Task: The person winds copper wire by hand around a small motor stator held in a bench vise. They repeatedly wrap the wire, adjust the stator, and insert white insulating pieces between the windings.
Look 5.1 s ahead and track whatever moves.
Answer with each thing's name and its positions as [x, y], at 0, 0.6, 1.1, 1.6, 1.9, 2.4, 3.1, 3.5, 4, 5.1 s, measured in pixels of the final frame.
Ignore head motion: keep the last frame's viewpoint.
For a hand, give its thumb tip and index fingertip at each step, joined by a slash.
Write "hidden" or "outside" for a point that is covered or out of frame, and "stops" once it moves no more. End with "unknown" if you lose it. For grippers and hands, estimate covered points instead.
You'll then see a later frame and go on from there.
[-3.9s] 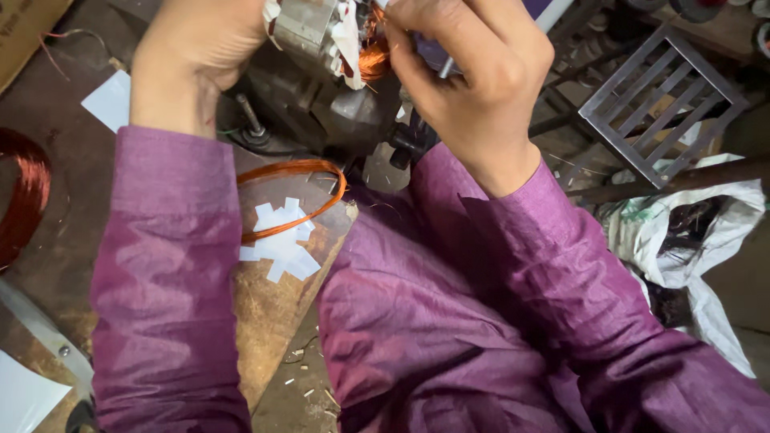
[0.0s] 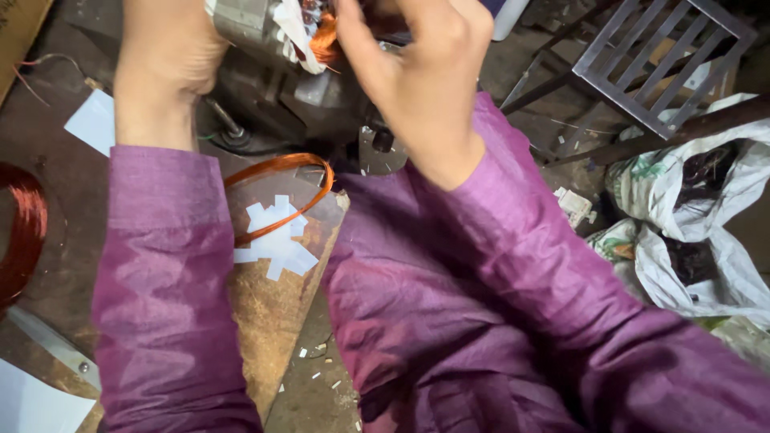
left hand: [236, 12]/[224, 8] outside outside outside outside outside [232, 31]/[252, 33] [234, 38]/[247, 22] [242, 36]/[257, 18] [245, 35]/[249, 21]
right hand: outside outside/[389, 12] outside outside outside [337, 22]/outside [334, 99]/[323, 76] [335, 121]/[336, 95] [337, 94]/[318, 58] [355, 124]/[350, 86]

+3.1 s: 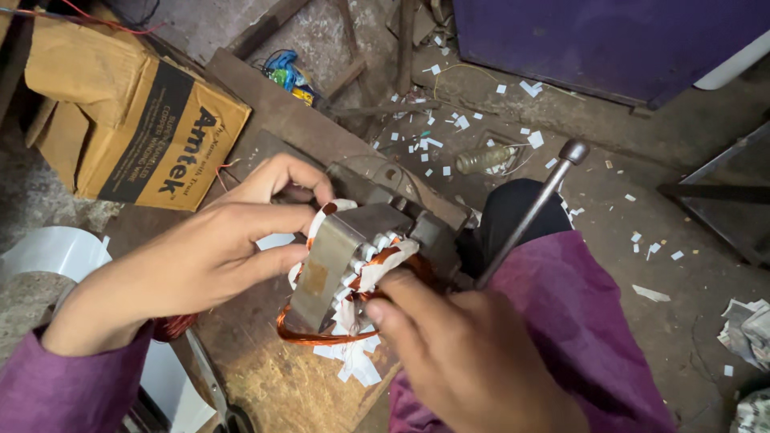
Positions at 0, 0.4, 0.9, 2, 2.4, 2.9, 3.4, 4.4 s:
right hand: [382, 318]/[381, 288] [384, 327]/[389, 307] [381, 327]/[372, 289] [401, 336]/[402, 303] [389, 339]/[381, 305] [396, 331]/[399, 304] [396, 335]/[393, 291] [397, 341]/[390, 317]

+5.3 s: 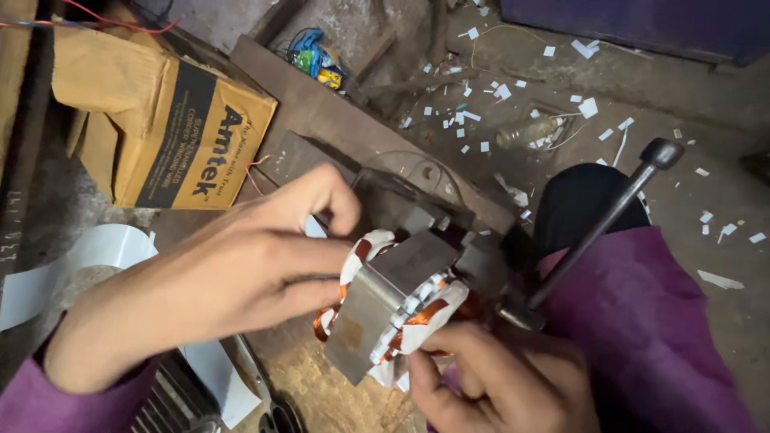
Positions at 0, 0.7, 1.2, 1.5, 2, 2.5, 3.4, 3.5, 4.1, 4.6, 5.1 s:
small white insulating paper strip: hidden hidden hidden hidden hidden hidden [448, 398] [463, 409] [530, 321] [448, 321] [438, 313]
left hand: [350, 303]/[360, 275] [329, 308]/[341, 282] [350, 297]/[363, 272] [339, 297]/[362, 272] [334, 387]/[337, 287] [375, 332]/[327, 265] [449, 403]/[445, 395] [461, 423]/[450, 407] [361, 415]/[270, 272] [376, 367]/[327, 158] [356, 362]/[334, 177]
right hand: [417, 355]/[425, 342] [417, 361]/[435, 348] [414, 352]/[426, 338] [411, 368]/[417, 333] [414, 353]/[421, 340] [436, 385]/[438, 341] [464, 419]/[461, 395] [475, 422]/[471, 401] [550, 359]/[561, 345] [468, 336]/[483, 323] [460, 316]/[467, 309]

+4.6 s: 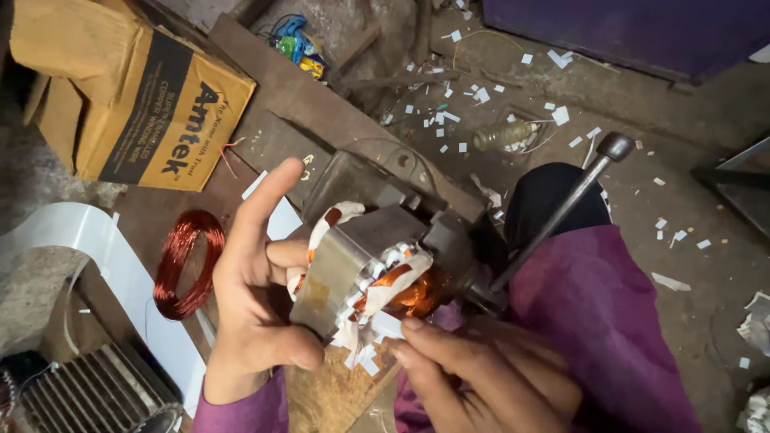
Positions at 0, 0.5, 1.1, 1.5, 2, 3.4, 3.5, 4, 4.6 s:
small white insulating paper strip: [387, 325] [382, 319] [400, 320] [415, 320] hidden hidden hidden hidden hidden
left hand: [312, 364]/[286, 171] [295, 360]/[293, 190] [317, 380]/[296, 207] [310, 382]/[305, 218] [311, 385]/[295, 216] [320, 363]/[326, 253] [319, 361]/[325, 256] [406, 396]/[328, 388] [406, 354]/[371, 350]
right hand: [405, 339]/[417, 327] [402, 322]/[408, 316] [410, 322]/[421, 310] [424, 324]/[438, 310] [409, 329]/[421, 322] [379, 316]/[385, 306] [378, 328]/[379, 302] [425, 370]/[390, 348] [421, 372]/[399, 331]

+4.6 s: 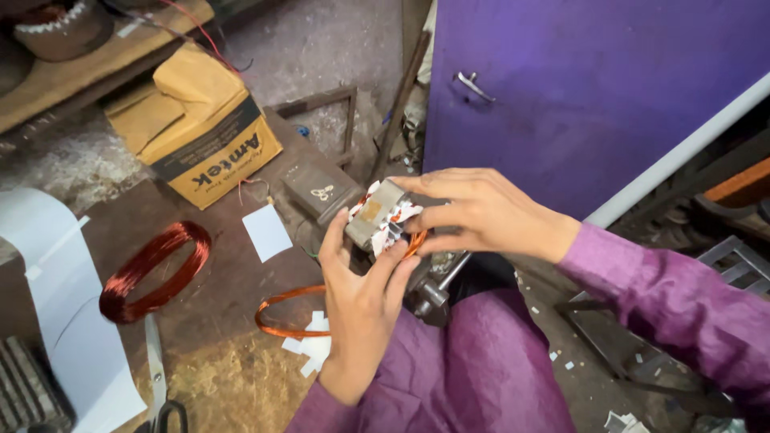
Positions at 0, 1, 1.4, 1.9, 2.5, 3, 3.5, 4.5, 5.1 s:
left hand: [411, 259]/[399, 241] [402, 251]/[394, 238] [398, 242]/[390, 233] [401, 247]/[387, 240] [371, 271]/[349, 256] [386, 247]/[363, 212] [404, 249]/[363, 196] [429, 230]/[401, 207] [359, 196]/[382, 175]
right hand: [426, 256]/[420, 227] [419, 245]/[405, 229] [416, 240]/[400, 229] [417, 242]/[406, 229] [361, 157]/[366, 153] [376, 200]/[382, 201] [422, 129]/[429, 128] [438, 221]/[439, 190] [441, 224]/[442, 194]

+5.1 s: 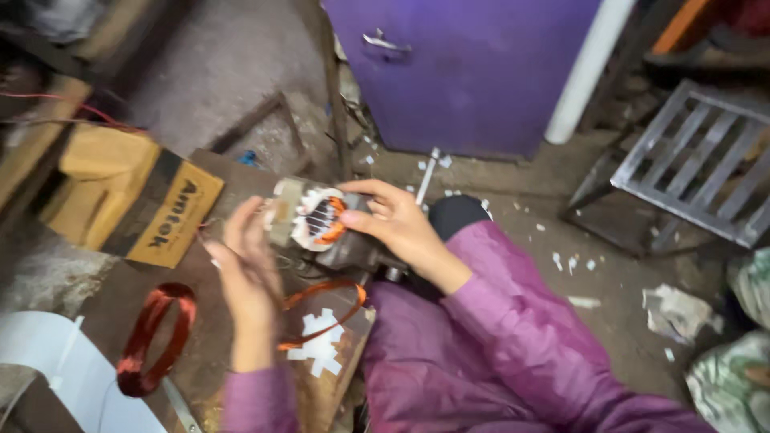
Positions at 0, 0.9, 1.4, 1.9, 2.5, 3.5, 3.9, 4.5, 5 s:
left hand: [240, 228]/[261, 198] [302, 213]/[303, 199] [289, 234]/[288, 209] [306, 253]/[272, 236] [320, 242]/[269, 229] [342, 307]/[350, 303] [317, 284]/[327, 264] [303, 294]/[325, 251] [286, 296]/[321, 250]
right hand: [338, 219]/[336, 189] [337, 224]/[336, 195] [339, 243]/[350, 208] [296, 272]/[310, 255] [326, 221]/[325, 197] [368, 271]/[361, 277] [342, 290]/[348, 291] [319, 267]/[322, 260] [327, 262]/[332, 260]

